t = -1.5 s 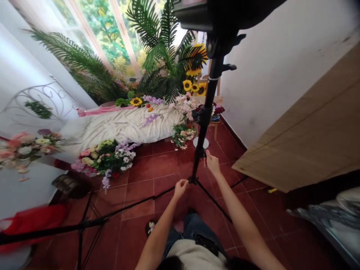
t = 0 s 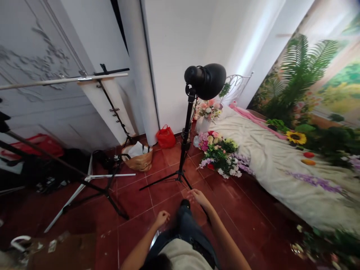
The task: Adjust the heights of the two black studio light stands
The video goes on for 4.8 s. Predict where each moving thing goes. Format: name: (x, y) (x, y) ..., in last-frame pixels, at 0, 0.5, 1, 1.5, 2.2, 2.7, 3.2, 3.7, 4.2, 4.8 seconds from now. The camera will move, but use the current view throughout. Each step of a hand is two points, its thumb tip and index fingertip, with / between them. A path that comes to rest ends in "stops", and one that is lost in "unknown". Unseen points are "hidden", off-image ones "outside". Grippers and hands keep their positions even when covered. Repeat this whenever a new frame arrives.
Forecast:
black light stand with dome lamp head: (187, 129) (188, 124) (188, 120) (188, 119) (188, 119) (188, 119) (189, 117) (193, 99) stops
left hand: (171, 213)/(169, 216) (189, 140)/(186, 137) (192, 134)/(189, 135) stops
right hand: (190, 190)/(189, 193) (193, 140)/(192, 144) (190, 139)/(189, 141) (191, 140)/(188, 139) (192, 145)/(191, 142) (192, 142)/(193, 137) (183, 138)/(184, 133) (184, 119)/(185, 115) (184, 111)/(185, 108) (184, 117)/(186, 111)

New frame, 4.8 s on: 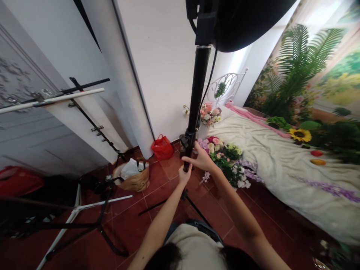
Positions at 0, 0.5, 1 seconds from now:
right hand: (185, 156)/(186, 144) (195, 166)/(191, 166) unknown

